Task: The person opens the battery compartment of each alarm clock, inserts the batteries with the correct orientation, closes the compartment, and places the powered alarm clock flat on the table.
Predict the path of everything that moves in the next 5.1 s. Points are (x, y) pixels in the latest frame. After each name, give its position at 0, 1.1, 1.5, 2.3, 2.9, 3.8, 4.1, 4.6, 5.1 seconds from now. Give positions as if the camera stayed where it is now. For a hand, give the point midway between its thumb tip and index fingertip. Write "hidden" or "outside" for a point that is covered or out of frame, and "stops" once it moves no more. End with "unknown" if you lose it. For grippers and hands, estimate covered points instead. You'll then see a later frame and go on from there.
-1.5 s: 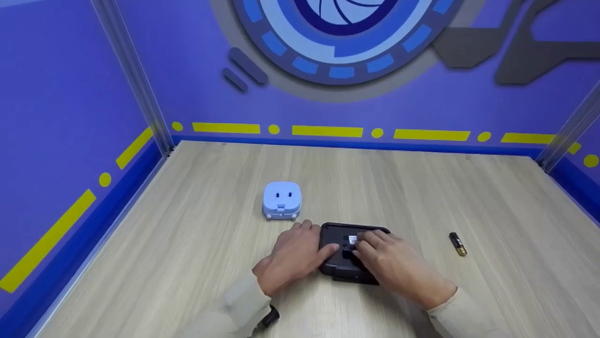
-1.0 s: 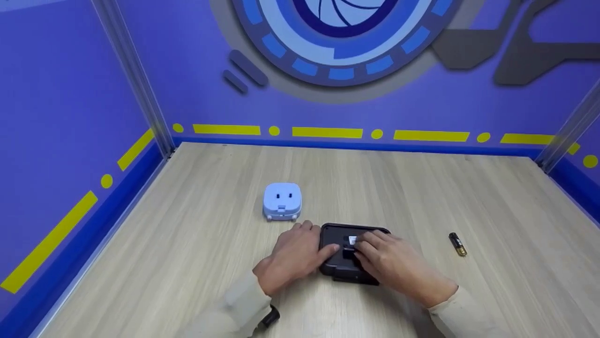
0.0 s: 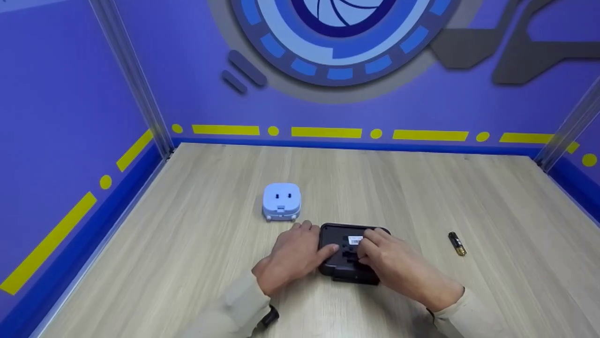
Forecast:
black battery compartment cover: (354, 250) (378, 246) (385, 241) (388, 237) (391, 236) (404, 247) (403, 247) (410, 248) (410, 248)
right hand: (364, 261) (390, 247) (396, 244) (401, 242) (404, 243) (413, 251) (412, 251) (425, 238) (438, 234)

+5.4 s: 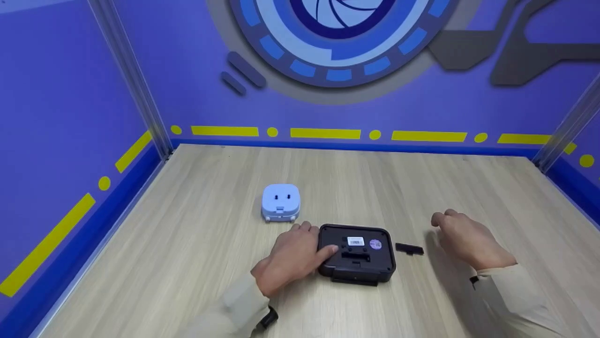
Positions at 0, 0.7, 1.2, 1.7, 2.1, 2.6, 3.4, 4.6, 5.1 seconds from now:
black and gold battery: hidden hidden hidden hidden (432, 235) (423, 230) (411, 229) (397, 232) (391, 234)
right hand: (442, 232) (441, 239) (452, 244) (447, 244) (433, 241) (421, 234) (409, 235) (396, 238) (393, 240)

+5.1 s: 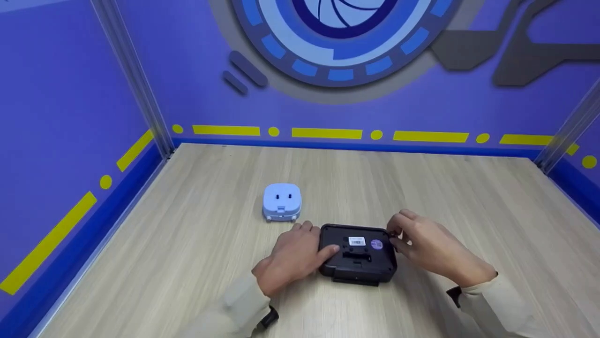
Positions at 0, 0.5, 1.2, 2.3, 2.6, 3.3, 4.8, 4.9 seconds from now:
black and gold battery: (393, 234) (390, 233) (385, 231) (373, 233) (366, 237) (361, 247) (354, 257) (354, 257)
right hand: (394, 240) (392, 240) (385, 237) (371, 240) (367, 244) (361, 251) (369, 259) (369, 260)

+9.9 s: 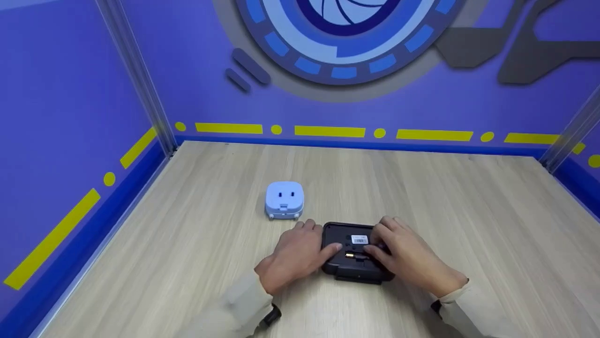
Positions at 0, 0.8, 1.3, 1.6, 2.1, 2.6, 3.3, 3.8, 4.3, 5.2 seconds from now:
black battery compartment cover: hidden hidden hidden hidden (407, 248) (407, 248) (409, 242) (407, 238) (407, 236) (403, 228)
right hand: (372, 250) (374, 248) (376, 246) (385, 240) (402, 231) (408, 239) (414, 249) (414, 246) (414, 245) (412, 238)

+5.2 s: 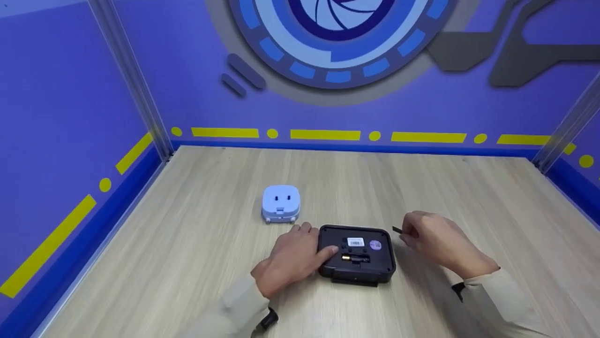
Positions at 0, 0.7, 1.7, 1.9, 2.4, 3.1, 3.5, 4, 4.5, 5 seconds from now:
black battery compartment cover: (398, 230) (372, 239) (352, 255) (350, 256) (348, 256) (349, 256) (348, 256) (348, 256) (352, 257) (354, 259)
right hand: (407, 239) (381, 248) (365, 266) (362, 265) (360, 263) (358, 263) (357, 264) (358, 262) (360, 262) (366, 261)

